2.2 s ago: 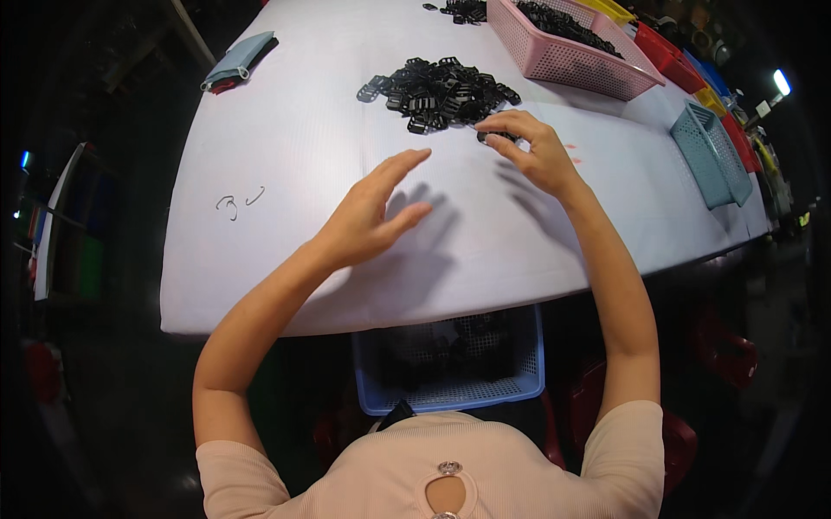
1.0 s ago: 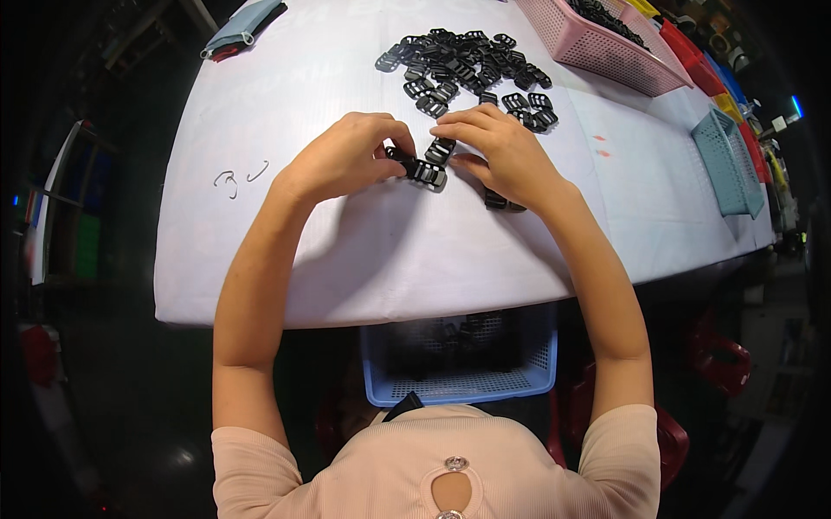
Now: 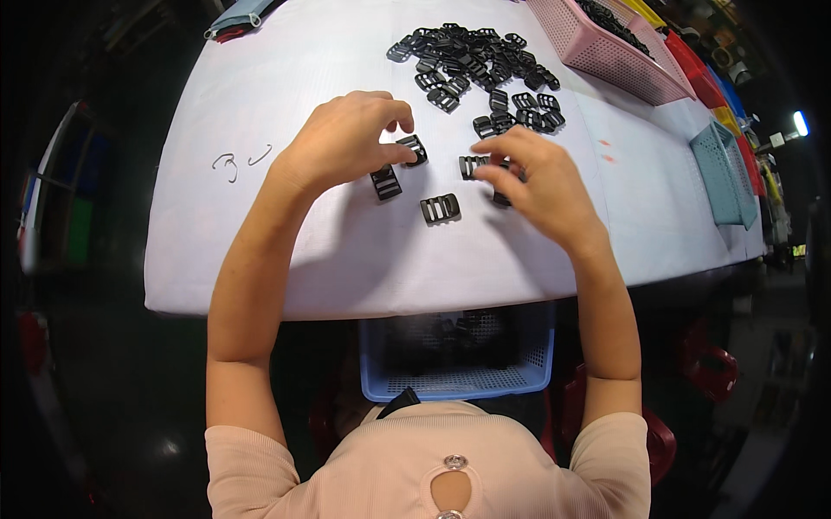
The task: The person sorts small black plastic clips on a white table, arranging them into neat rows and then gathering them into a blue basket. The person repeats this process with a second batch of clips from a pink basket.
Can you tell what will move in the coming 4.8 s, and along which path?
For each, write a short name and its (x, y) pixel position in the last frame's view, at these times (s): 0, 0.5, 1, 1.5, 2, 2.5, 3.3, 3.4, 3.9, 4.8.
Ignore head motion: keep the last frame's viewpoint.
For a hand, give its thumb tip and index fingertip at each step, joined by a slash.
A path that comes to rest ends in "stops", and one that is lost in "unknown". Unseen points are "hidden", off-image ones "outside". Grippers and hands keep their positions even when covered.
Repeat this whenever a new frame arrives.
black plastic clip: (412, 149) (428, 146) (431, 173) stops
black plastic clip: hidden (505, 194) (500, 227) (499, 250) stops
black plastic clip: hidden hidden (533, 196) (531, 198) (551, 224) (552, 238) stops
black plastic clip: hidden hidden (533, 172) (533, 172) (533, 172) (526, 178) (542, 203) stops
black plastic clip: hidden hidden hidden hidden hidden hidden (513, 126) (510, 143) (515, 169) (515, 169)
left hand: (402, 164)/(402, 135) (428, 156)/(419, 143) (432, 156)/(434, 148) (487, 196)/(501, 180) (508, 206)/(510, 195) (479, 143)/(476, 119) (433, 119)/(434, 70) (432, 104)/(431, 68) (502, 121)/(501, 97) (524, 109)/(520, 96)
right hand: (491, 171)/(487, 156) (507, 190)/(509, 164) (506, 242)/(502, 222) (528, 218)/(533, 195) (553, 217)/(551, 217) (526, 191)/(528, 175) (510, 142)/(517, 129) (517, 149)/(517, 145) (531, 135)/(534, 114) (549, 114)/(549, 101)

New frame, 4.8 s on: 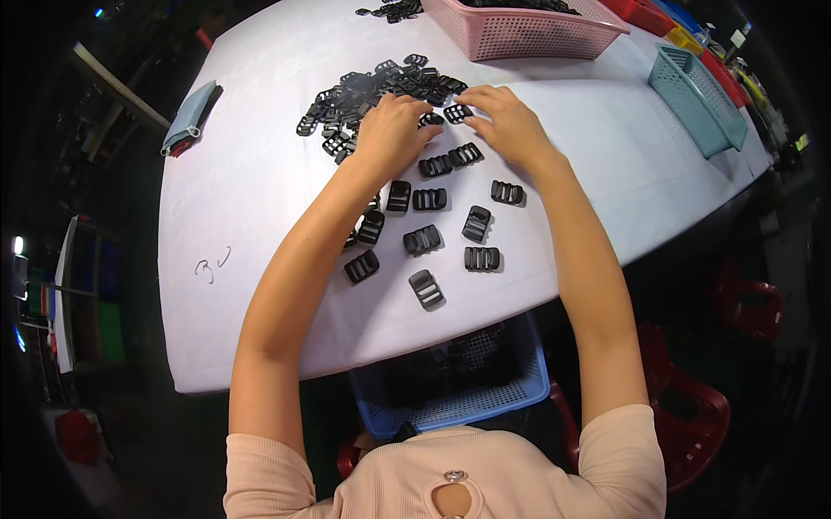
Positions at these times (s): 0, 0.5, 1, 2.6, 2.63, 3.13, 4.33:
black plastic clip: hidden hidden hidden (365, 265) (365, 265) (362, 264) (354, 286)
black plastic clip: hidden hidden hidden (385, 249) (385, 249) (386, 246) (407, 299)
left hand: (436, 130)/(430, 117) (414, 125)/(415, 117) (349, 210)/(343, 178) (360, 213)/(369, 204) (357, 220)/(366, 213) (369, 281)/(363, 250) (362, 225)/(362, 208)
right hand: (464, 123)/(461, 109) (474, 123)/(469, 110) (401, 193)/(382, 168) (461, 226)/(457, 195) (466, 222)/(463, 192) (397, 268)/(397, 250) (410, 213)/(414, 195)

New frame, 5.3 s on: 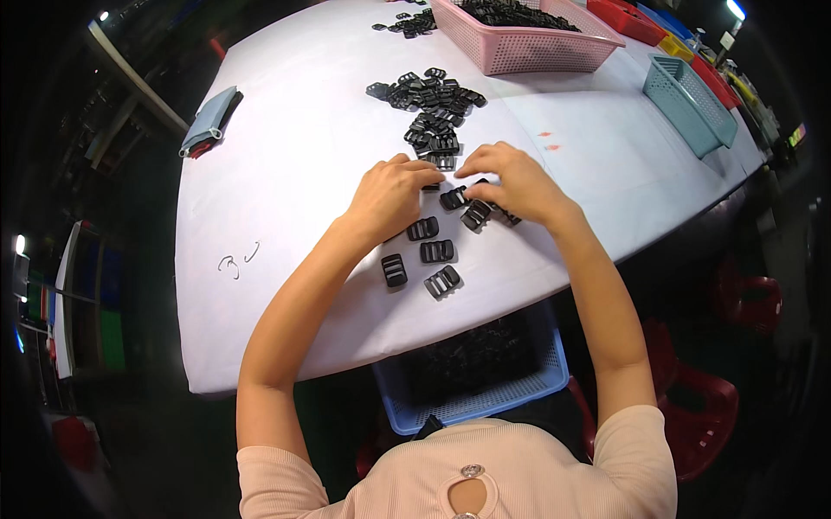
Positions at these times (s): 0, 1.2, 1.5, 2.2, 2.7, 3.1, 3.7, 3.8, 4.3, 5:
black plastic clip: (476, 214) (474, 219) (484, 250) stops
black plastic clip: hidden (408, 201) (409, 233) stops
black plastic clip: hidden (491, 183) (517, 220) stops
black plastic clip: hidden hidden hidden (427, 154) (422, 165) (414, 170) stops
black plastic clip: hidden hidden hidden (451, 145) (454, 146) (470, 162) stops
left hand: (411, 188)/(439, 177) (402, 195)/(404, 184) (416, 176)/(417, 168) (418, 172)/(414, 161) (416, 157)/(417, 158) (426, 148)/(407, 125) (419, 137)/(418, 122) (413, 138)/(414, 124) (404, 139)/(399, 131) (388, 138)/(388, 134)
right hand: (472, 195)/(463, 177) (479, 201)/(477, 163) (461, 179)/(451, 170) (483, 169)/(485, 174) (454, 152)/(456, 144) (451, 128)/(453, 118) (462, 119)/(461, 110) (494, 105)/(494, 98) (486, 140)/(467, 125) (451, 128)/(445, 123)

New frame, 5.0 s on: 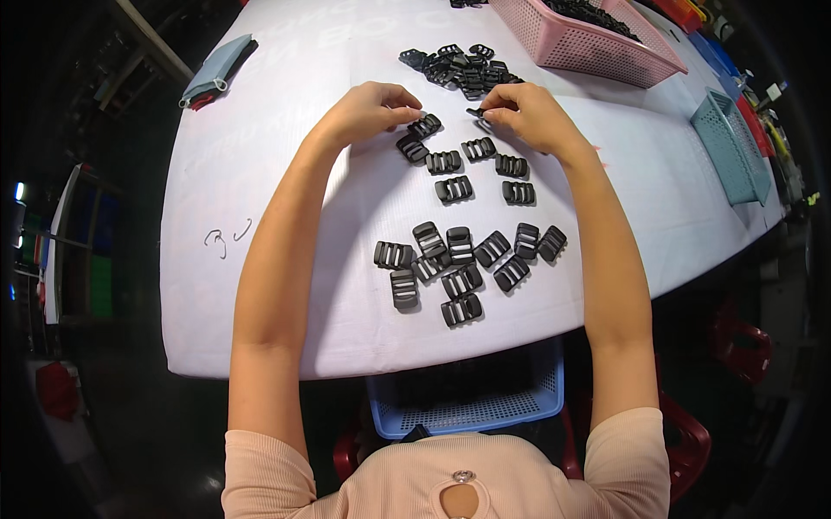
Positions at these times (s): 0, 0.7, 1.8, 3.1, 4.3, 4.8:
black plastic clip: hidden hidden hidden (398, 231) (398, 273) (398, 273)
left hand: (417, 115)/(416, 110) (440, 122)/(442, 110) (403, 119)/(405, 108) (408, 245)/(402, 215) (373, 179)/(376, 159) (396, 166)/(402, 154)
right hand: (491, 116)/(485, 109) (516, 122)/(514, 111) (515, 126)/(516, 105) (441, 278)/(443, 256) (429, 185)/(429, 181) (442, 136)/(431, 125)

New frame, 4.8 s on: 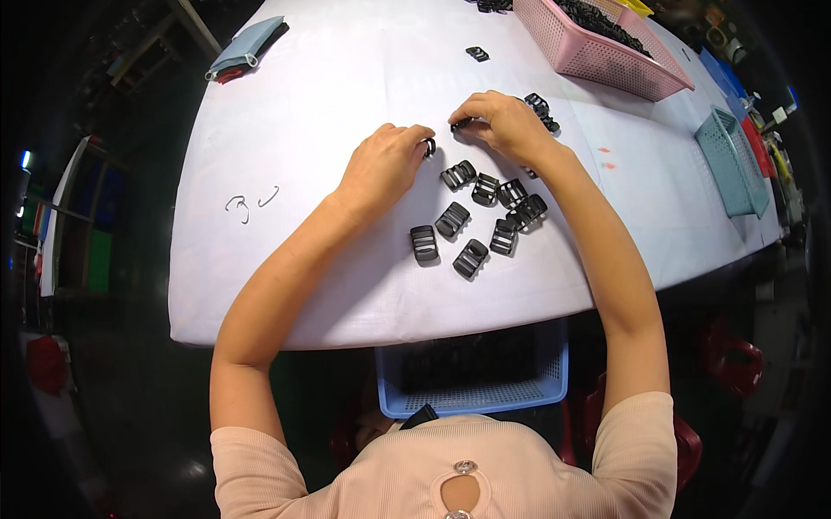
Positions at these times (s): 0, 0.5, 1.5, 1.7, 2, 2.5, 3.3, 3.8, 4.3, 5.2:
black plastic clip: hidden hidden (515, 191) (525, 188) (481, 200) stops
black plastic clip: hidden hidden (545, 221) (553, 211) (539, 205) (515, 193) (522, 201) stops
left hand: (422, 150)/(427, 140) (463, 190)/(471, 170) (511, 197)/(508, 175) (516, 196)/(519, 172) (518, 176)/(517, 160) (403, 127)/(408, 113) (530, 116)/(515, 105) (518, 121)/(516, 103) (501, 108)/(492, 91) (490, 109)/(490, 93)
right hand: (465, 128)/(455, 117) (516, 201)/(500, 175) (554, 228)/(548, 212) (557, 221)/(550, 202) (536, 237)/(534, 222) (505, 223)/(508, 215) (543, 164)/(548, 148) (545, 126)/(553, 119) (537, 136)/(544, 119) (536, 111)/(536, 112)

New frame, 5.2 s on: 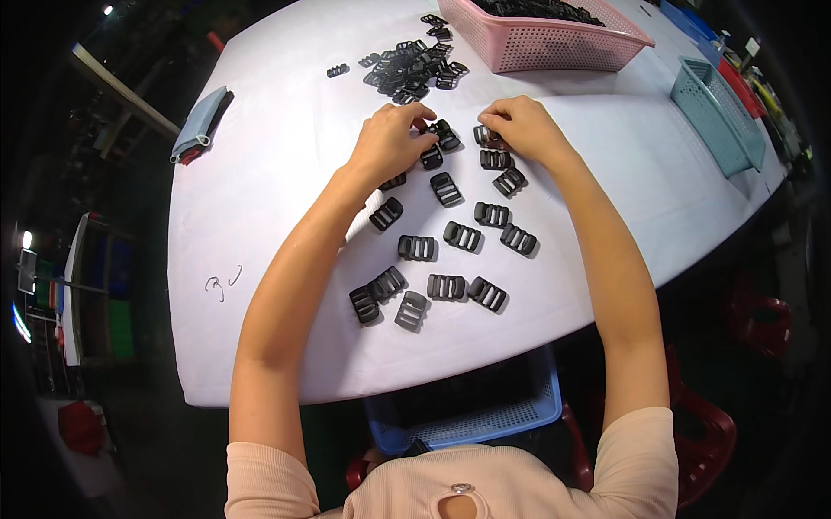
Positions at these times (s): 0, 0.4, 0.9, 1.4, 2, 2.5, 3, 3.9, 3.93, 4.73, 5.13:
black plastic clip: hidden hidden hidden hidden hidden hidden hidden (380, 258) (386, 261) (450, 273) (438, 322)
bunch of black plastic clips: hidden hidden hidden (436, 222) (442, 226) (463, 349) hidden hidden hidden hidden hidden
pile of black plastic clips: (413, 69) (413, 69) (413, 69) (413, 69) (413, 69) (413, 69) (400, 94) (413, 188) stops
left hand: (430, 136)/(428, 118) (437, 148)/(423, 139) (430, 152)/(429, 147) (336, 133)/(338, 126) (413, 172)/(416, 156) (439, 396)/(453, 352) (343, 98)/(350, 92) (362, 234)/(376, 211) (367, 233)/(379, 212) (444, 284)/(456, 263) (397, 279)/(400, 262)
right hand: (482, 123)/(484, 122) (511, 97)/(516, 99) (533, 101)/(533, 104) (485, 124)/(483, 109) (423, 162)/(420, 149) (461, 372)/(454, 330) (438, 79)/(444, 66) (475, 214)/(470, 200) (471, 215)/(467, 201) (487, 298)/(487, 282) (439, 274)/(436, 257)

